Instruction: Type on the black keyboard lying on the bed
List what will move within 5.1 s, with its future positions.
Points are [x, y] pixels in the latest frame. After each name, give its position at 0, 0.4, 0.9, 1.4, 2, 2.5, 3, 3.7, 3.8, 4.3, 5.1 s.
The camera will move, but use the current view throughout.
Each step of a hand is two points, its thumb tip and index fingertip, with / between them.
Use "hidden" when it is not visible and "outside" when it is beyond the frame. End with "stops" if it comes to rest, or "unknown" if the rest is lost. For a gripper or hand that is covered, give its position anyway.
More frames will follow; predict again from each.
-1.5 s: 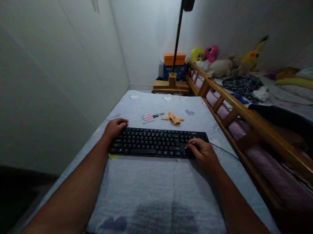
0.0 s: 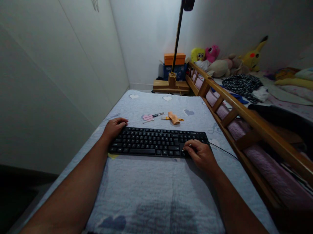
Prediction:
right hand: [187, 147]/[184, 150] [185, 148]/[182, 150] [185, 149]/[182, 152] [185, 149]/[182, 152] [185, 151]/[183, 155] [188, 152]/[187, 155] [185, 152]/[184, 155] [188, 150]/[187, 153] [188, 149]/[187, 152] [188, 149]/[187, 152] [191, 151]/[191, 154]

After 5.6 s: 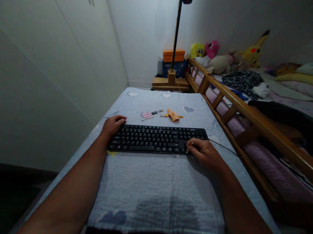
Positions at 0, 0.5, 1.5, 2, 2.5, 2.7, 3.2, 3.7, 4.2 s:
right hand: [189, 148]/[188, 151] [192, 147]/[192, 151] [191, 143]/[191, 147] [193, 144]/[192, 146] stops

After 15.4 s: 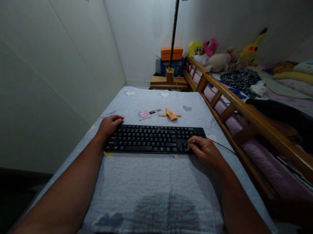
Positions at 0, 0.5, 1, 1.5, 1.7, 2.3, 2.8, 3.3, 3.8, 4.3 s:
right hand: [190, 145]/[190, 148] [190, 146]/[190, 148] [190, 144]/[189, 147] [190, 147]/[190, 150] [190, 146]/[189, 149] [190, 143]/[189, 146] [188, 143]/[186, 146] [187, 144]/[184, 146] [189, 143]/[187, 145] [186, 144]/[183, 147]

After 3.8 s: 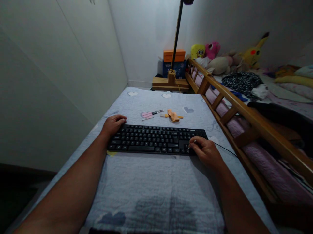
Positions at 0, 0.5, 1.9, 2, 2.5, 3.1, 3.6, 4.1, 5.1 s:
cotton swab: [192, 144] [188, 145] [188, 147] [187, 147] [187, 146] [186, 145] [185, 145] [185, 145] [184, 149]
right hand: [191, 144]/[190, 147] [188, 145]/[185, 148] [188, 147]/[186, 150] [187, 147]/[186, 150] [187, 146]/[186, 150] [186, 145]/[183, 147] [185, 145]/[182, 147] [184, 145]/[182, 148] [184, 149]/[182, 152]

